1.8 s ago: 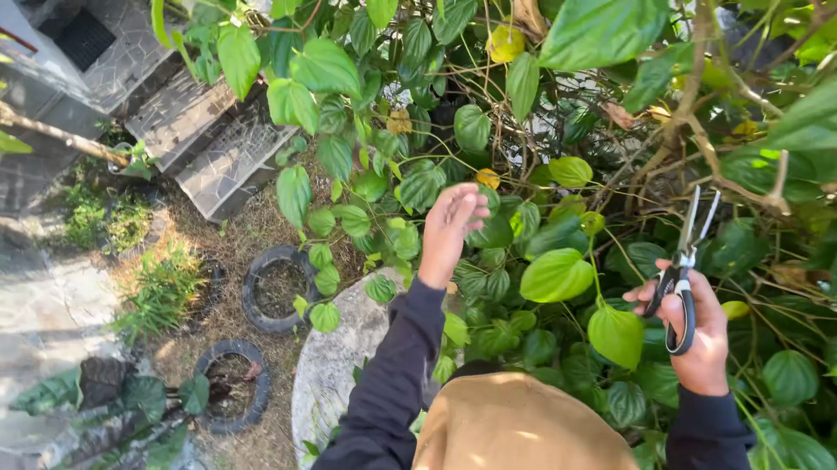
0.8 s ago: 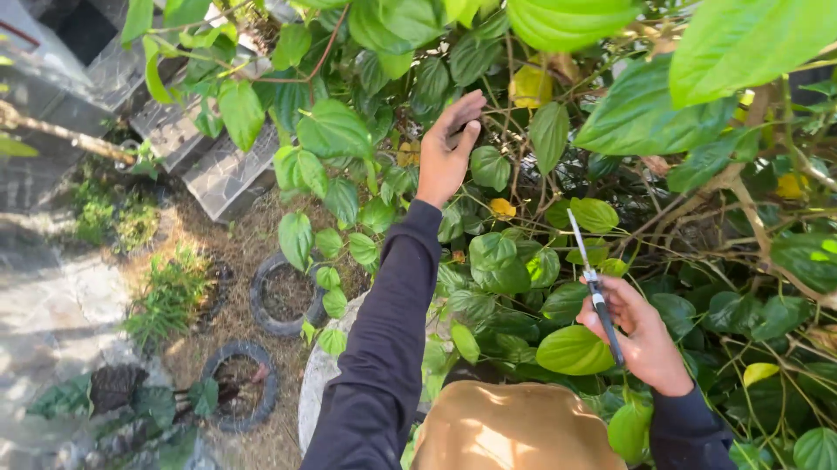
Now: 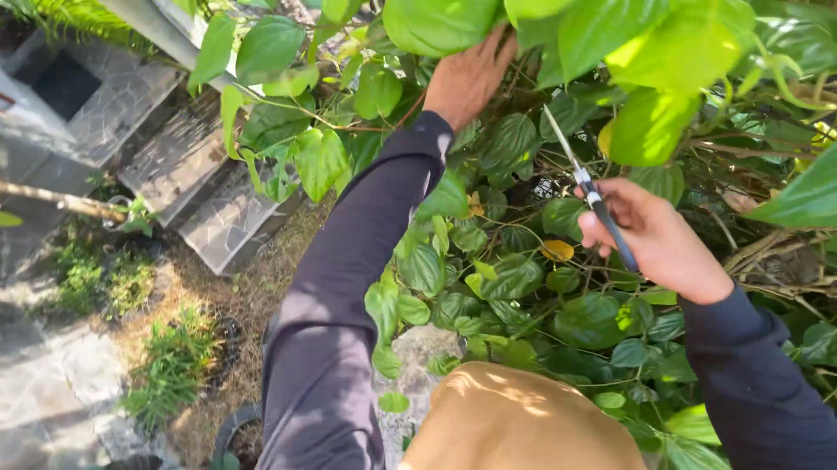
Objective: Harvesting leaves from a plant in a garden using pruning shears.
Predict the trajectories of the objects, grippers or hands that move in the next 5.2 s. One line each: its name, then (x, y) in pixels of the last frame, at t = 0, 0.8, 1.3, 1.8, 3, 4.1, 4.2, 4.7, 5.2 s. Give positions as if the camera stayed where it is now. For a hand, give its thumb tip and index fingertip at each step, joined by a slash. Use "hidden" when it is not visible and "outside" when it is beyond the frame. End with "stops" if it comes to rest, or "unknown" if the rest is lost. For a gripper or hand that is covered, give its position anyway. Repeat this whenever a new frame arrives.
black and white pruning shears: (586, 184) (772, 86) (660, 122) (616, 118) (628, 72) (609, 175) (608, 175) (671, 54) (656, 85)
leafy vine cutting with brownish stem: (347, 124) (347, 124) (347, 124) (347, 124) (413, 97) (399, 77) (402, 92) (414, 99) (336, 75)
right hand: (587, 226)/(578, 201) (789, 77)/(740, 72) (658, 146)/(642, 139) (626, 129)/(597, 136) (644, 80)/(604, 80) (593, 173)/(599, 176) (594, 188)/(599, 187) (645, 88)/(643, 86) (650, 95)/(633, 102)

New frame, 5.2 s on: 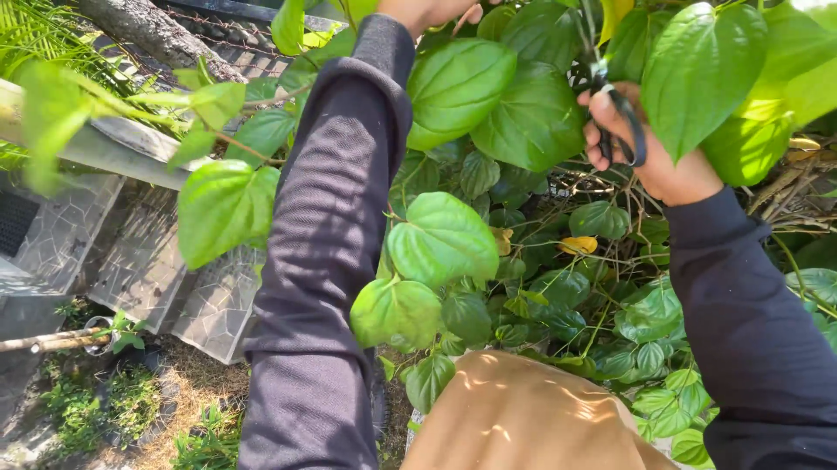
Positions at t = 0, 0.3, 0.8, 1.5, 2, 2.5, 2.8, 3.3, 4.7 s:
black and white pruning shears: (600, 84) (607, 72) (637, 50) (643, 62) (580, 105) (485, 255) (363, 424) outside (478, 211)
leafy vine cutting with brownish stem: (275, 157) (303, 180) (331, 189) (329, 196) (276, 218) outside outside outside hidden
left hand: (484, 9)/(471, 24) (490, 28)/(484, 45) (511, 51)/(524, 18) (510, 70)/(523, 57) (217, 178)/(198, 162) outside outside outside (368, 260)/(359, 232)
right hand: (597, 99)/(582, 104) (618, 64)/(590, 82) (650, 54)/(611, 70) (620, 78)/(616, 79) (574, 144)/(561, 127) (489, 291)/(470, 261) (384, 458)/(363, 437) outside (474, 255)/(468, 222)

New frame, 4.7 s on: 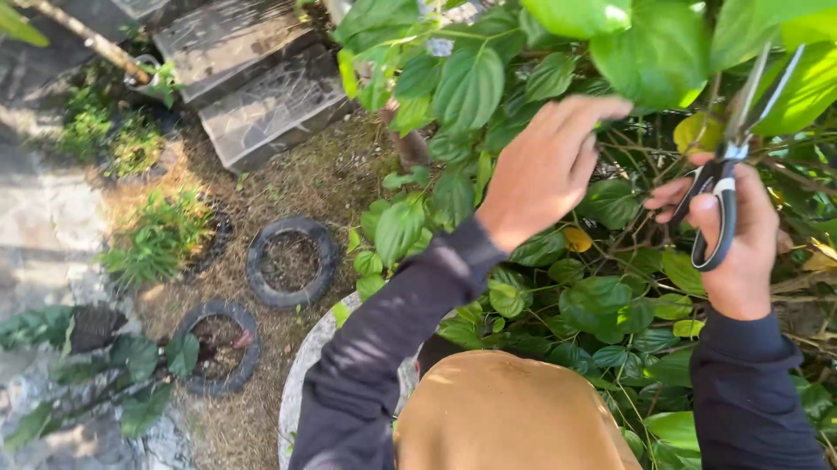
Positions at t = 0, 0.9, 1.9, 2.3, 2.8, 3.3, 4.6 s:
black and white pruning shears: (727, 163) (688, 63) (704, 57) (681, 111) (633, 155) (652, 163) (658, 132)
vine cutting with broad green leaves: hidden (549, 6) (577, 10) (541, 19) (501, 38) outside (554, 64)
left hand: (586, 140)/(613, 104) (607, 50)/outside (653, 20)/(660, 14) (641, 57)/(633, 37) (606, 89)/(618, 76) outside (647, 110)/(652, 78)
right hand: (691, 201)/(687, 172) (675, 78)/(668, 76) (711, 41)/(685, 51) (672, 119)/(659, 119) (628, 162)/(616, 162) (646, 149)/(633, 150) (657, 127)/(640, 128)

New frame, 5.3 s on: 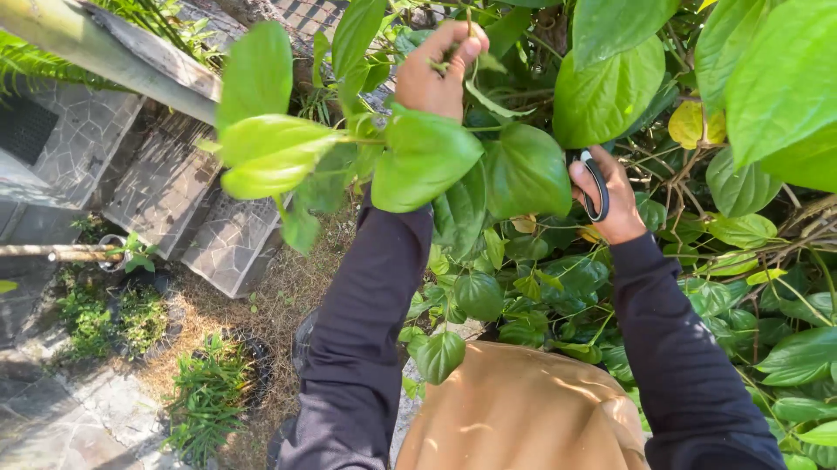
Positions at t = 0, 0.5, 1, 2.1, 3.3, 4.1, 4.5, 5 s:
black and white pruning shears: (590, 170) (583, 200) (488, 158) (467, 188) outside outside outside outside
vine cutting with broad green leaves: (399, 150) (361, 96) (335, 148) (215, 167) outside outside stops
left hand: (478, 41)/(482, 43) (326, 43)/(326, 62) (364, 101)/(371, 105) (154, 147)/(169, 145) outside outside outside outside
right hand: (574, 167)/(571, 153) (578, 223)/(565, 207) (469, 183)/(482, 138) (465, 202)/(468, 171) outside outside outside outside

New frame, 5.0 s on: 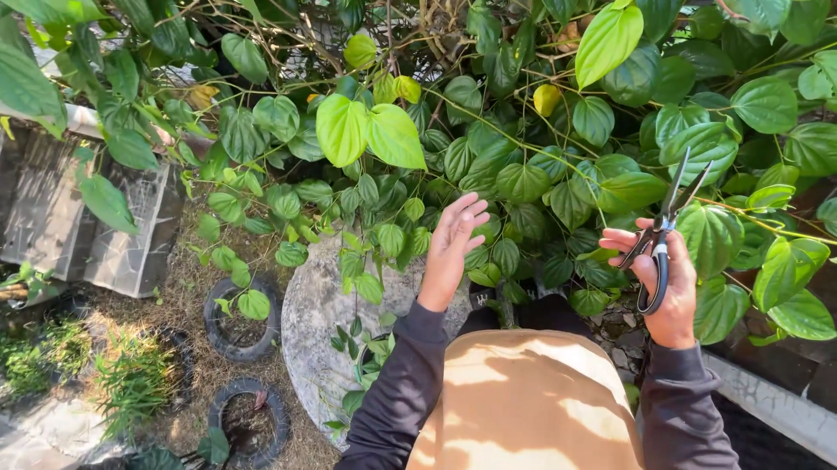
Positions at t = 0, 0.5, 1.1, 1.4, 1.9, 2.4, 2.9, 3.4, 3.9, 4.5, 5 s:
black and white pruning shears: (659, 235) (692, 201) (741, 146) (747, 134) (737, 129) (645, 138) (591, 122) (481, 106) (399, 67) (393, 57) (383, 46)
bunch of vine sprigs with light green leaves: (370, 133) (370, 133) (370, 133) (370, 133) (370, 133) (370, 133) (370, 133) (370, 133) (318, 186) (302, 172) (301, 153)
left hand: (465, 217)/(474, 197) (497, 181)/(505, 167) (553, 113)/(550, 100) (519, 98)/(512, 90) (547, 127)/(541, 93) (555, 138)/(551, 95) (499, 158)/(488, 135) (435, 75)/(422, 43) (364, 67)/(352, 54) (356, 75)/(354, 50) (359, 74)/(366, 79)
right hand: (638, 255)/(641, 223) (674, 221)/(673, 189) (719, 170)/(718, 139) (725, 160)/(728, 130) (715, 156)/(717, 126) (638, 163)/(633, 137) (600, 152)/(588, 123) (492, 111)/(471, 118) (409, 65)/(395, 77) (405, 60)/(390, 70) (391, 54)/(383, 62)

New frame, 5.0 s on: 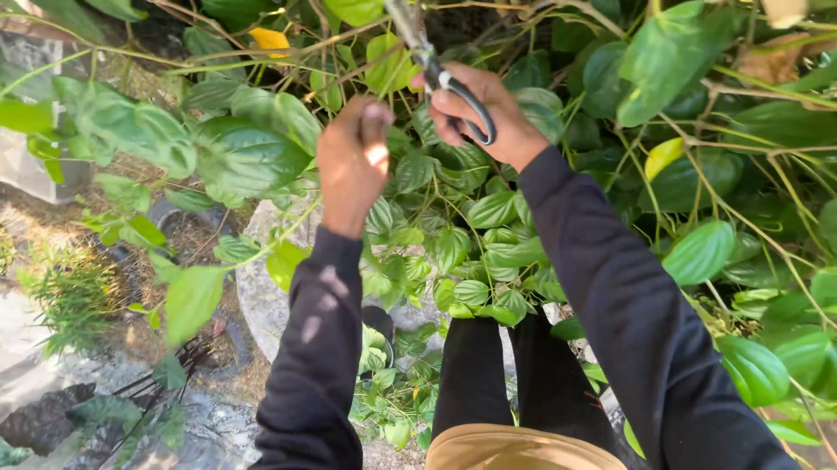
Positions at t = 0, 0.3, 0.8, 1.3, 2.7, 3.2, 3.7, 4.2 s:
black and white pruning shears: (432, 68) (608, 207) outside outside (802, 240) (758, 250) (670, 201) (659, 166)
bunch of vine sprigs with light green leaves: (255, 255) (508, 348) (745, 341) (750, 341) (736, 378) (691, 361) (617, 352) (610, 357)
left hand: (377, 109)/(388, 113) (493, 238)/(508, 242) (715, 170)/(699, 179) (708, 140)/(711, 146) (696, 189)/(705, 201) (654, 204)/(652, 232) (579, 196)/(592, 200) (589, 202)/(592, 216)
right hand: (441, 97)/(422, 85) (607, 240)/(577, 203) outside outside (789, 283)/(822, 235) (749, 275)/(730, 252) (667, 225)/(653, 212) (660, 182)/(640, 177)

